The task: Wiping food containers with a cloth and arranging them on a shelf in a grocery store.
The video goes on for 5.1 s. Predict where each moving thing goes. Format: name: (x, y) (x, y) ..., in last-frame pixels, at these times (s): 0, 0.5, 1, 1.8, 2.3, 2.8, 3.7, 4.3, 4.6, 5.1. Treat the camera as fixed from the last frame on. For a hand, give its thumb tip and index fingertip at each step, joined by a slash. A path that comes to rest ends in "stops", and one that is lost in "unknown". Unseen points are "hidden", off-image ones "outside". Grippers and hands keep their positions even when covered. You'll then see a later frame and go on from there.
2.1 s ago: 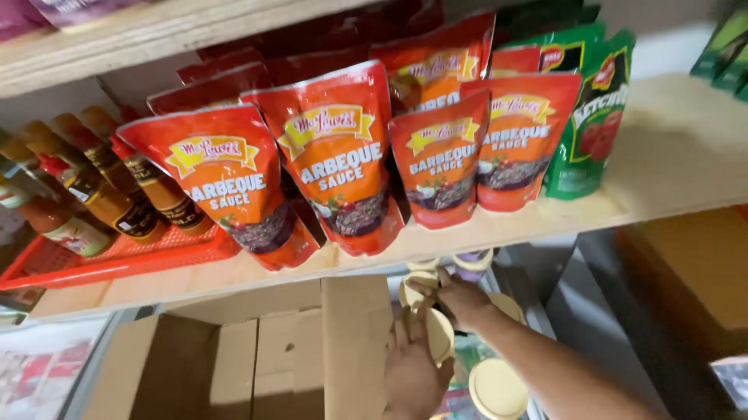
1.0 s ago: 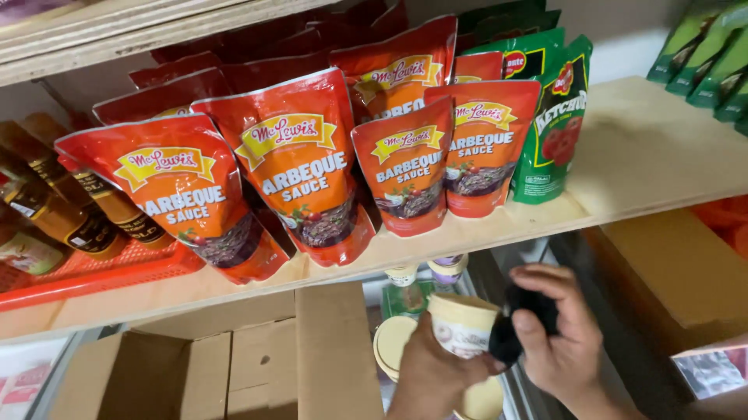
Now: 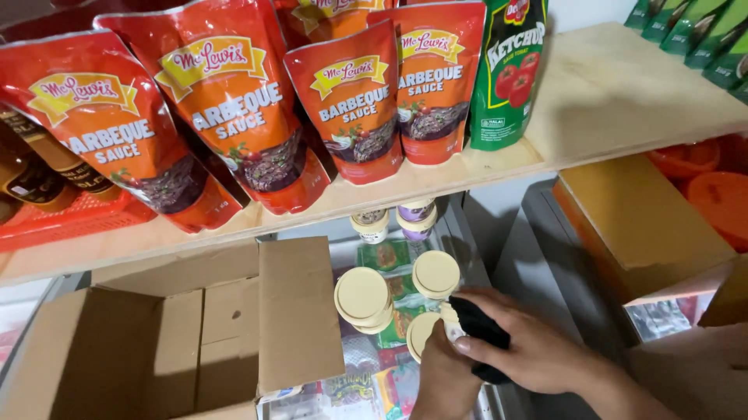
black cloth: (482, 336) (543, 366) (517, 364) (328, 132) (235, 23) (254, 41) (144, 28) (410, 300) (423, 292) (424, 282)
white Collins tub with cream lid: (453, 329) (508, 378) (477, 378) outside outside outside outside hidden hidden hidden
left hand: (504, 350)/(470, 311) (520, 403)/(491, 318) (515, 415)/(490, 322) outside outside outside (155, 105)/(157, 93) (376, 230)/(363, 211) (388, 215)/(380, 204) (374, 236)/(360, 213)
right hand: (464, 319)/(452, 305) (470, 282)/(465, 297) (471, 272)/(490, 301) (222, 131)/outside outside outside outside (382, 265)/(388, 255) (388, 253)/(392, 233) (387, 228)/(393, 211)

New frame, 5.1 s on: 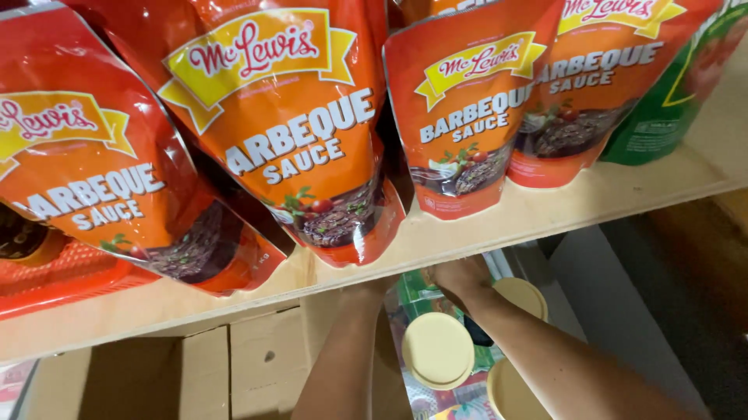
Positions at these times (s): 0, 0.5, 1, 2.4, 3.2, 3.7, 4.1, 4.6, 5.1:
black cloth: (477, 330) (468, 319) (540, 370) outside outside outside outside outside outside
white Collins tub with cream lid: hidden (428, 269) (494, 295) hidden outside outside hidden outside outside
yellow-brown Collins tub with cream lid: hidden (386, 284) (376, 295) outside stops
left hand: (412, 273)/(391, 241) (404, 310)/(376, 260) (447, 314)/(428, 262) unknown
right hand: (424, 257)/(431, 234) (419, 278)/(423, 240) (476, 332)/(514, 291) outside outside outside outside outside outside

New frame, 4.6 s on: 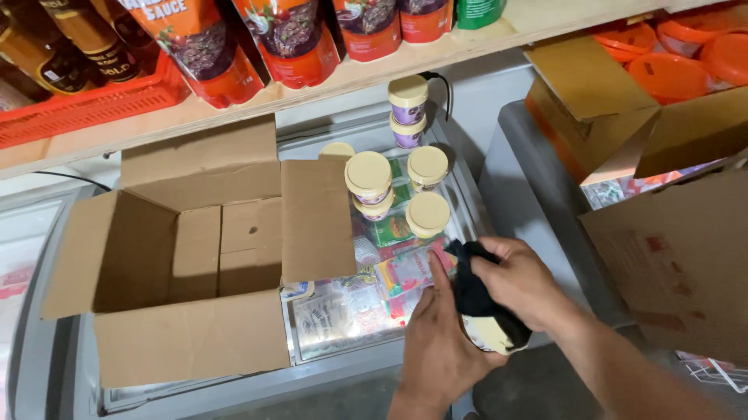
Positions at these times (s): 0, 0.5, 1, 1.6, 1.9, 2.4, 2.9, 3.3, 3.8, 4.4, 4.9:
black cloth: (482, 292) (465, 261) (457, 221) outside outside outside outside (377, 68) (355, 199) (370, 220) (380, 263)
white Collins tub with cream lid: (487, 330) (439, 300) (391, 211) outside outside outside outside outside stops
purple Collins tub with cream lid: (368, 177) (368, 177) (368, 177) (368, 177) (368, 177) (368, 177) (368, 177) (368, 177) (360, 220) (364, 224) (366, 267)
left hand: (502, 344)/(438, 254) (464, 329)/(407, 248) (427, 227)/(372, 154) unknown
right hand: (456, 271)/(447, 268) (485, 277)/(468, 265) (457, 205)/(436, 178) outside outside outside outside outside (360, 231)/(346, 186) (368, 246)/(377, 202) (379, 280)/(389, 248)

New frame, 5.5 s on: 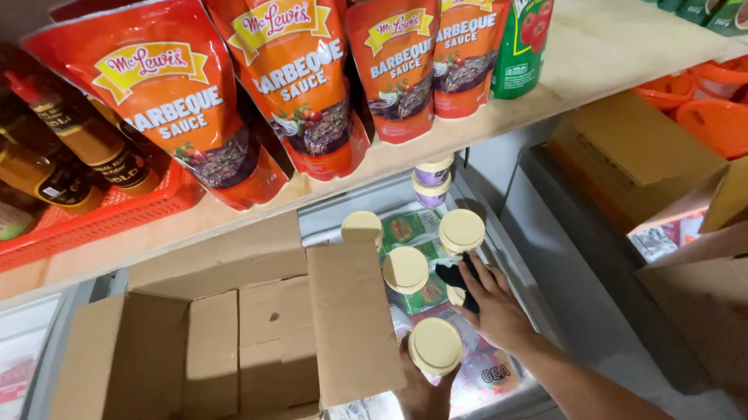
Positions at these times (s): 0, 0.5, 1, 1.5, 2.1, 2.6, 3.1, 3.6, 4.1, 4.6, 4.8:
black cloth: (460, 281) (502, 282) (479, 304) (491, 269) (497, 246) (431, 255) (568, 181) outside outside outside outside
yellow-brown Collins tub with cream lid: (459, 293) (479, 289) (470, 326) (469, 292) (475, 280) (443, 279) (411, 226) hidden outside outside outside
left hand: (460, 366)/(411, 337) (498, 395)/(468, 385) (444, 303)/(472, 300) (439, 280)/(484, 284) (437, 288)/(443, 277) (442, 260)/(432, 250) (318, 222)/(383, 122) outside (373, 13)/outside outside outside
right hand: (455, 308)/(462, 262) (492, 289)/(488, 281) (473, 273)/(467, 253) (518, 259)/(491, 244) (501, 264)/(478, 262) (444, 284)/(445, 230) (526, 68)/(458, 30) outside outside outside outside

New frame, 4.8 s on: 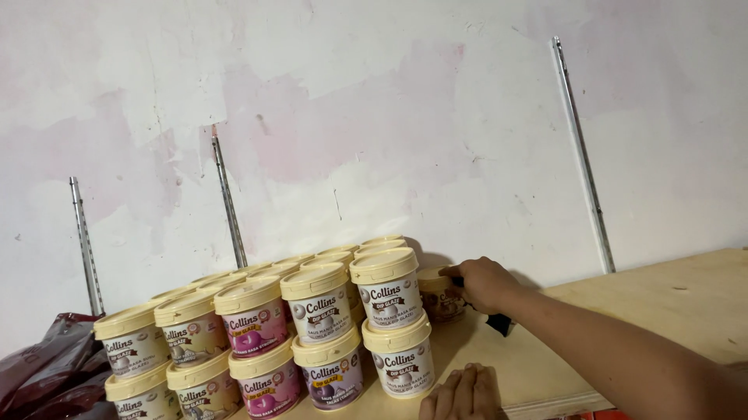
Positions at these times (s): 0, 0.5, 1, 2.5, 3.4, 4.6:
black cloth: (496, 318) (495, 316) (485, 309) outside outside outside
left hand: (479, 370)/(478, 371) (486, 380)/(479, 371) (519, 408)/(478, 360) outside outside outside
right hand: (457, 289)/(443, 273) (457, 287)/(445, 270) (506, 327)/(520, 330) outside outside outside

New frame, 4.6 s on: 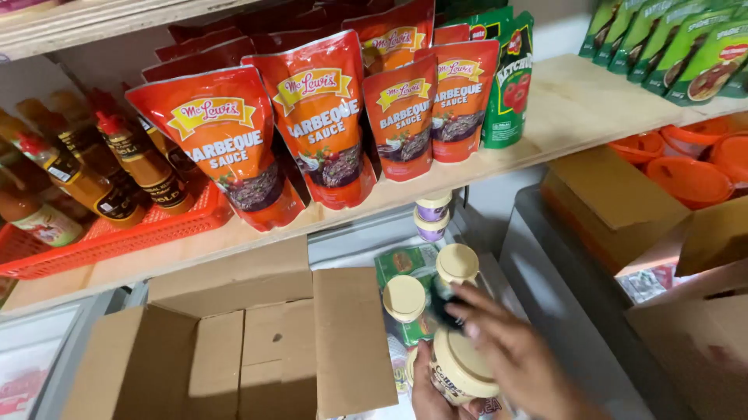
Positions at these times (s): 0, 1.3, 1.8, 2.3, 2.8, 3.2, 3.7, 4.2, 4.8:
black cloth: (444, 303) (451, 340) (547, 141) outside outside outside outside outside (445, 246)
yellow-brown Collins tub with cream lid: (464, 367) (429, 299) (473, 114) outside outside outside outside outside hidden
left hand: (417, 342)/(453, 328) (464, 336)/(447, 303) (482, 171)/(449, 96) outside (395, 7)/(334, 1) (401, 20)/(335, 1) (399, 10)/outside outside (415, 213)/(428, 194)
right hand: (477, 315)/(461, 303) (485, 334)/(475, 312) (484, 159)/(483, 74) outside outside outside outside outside (444, 220)/(428, 199)

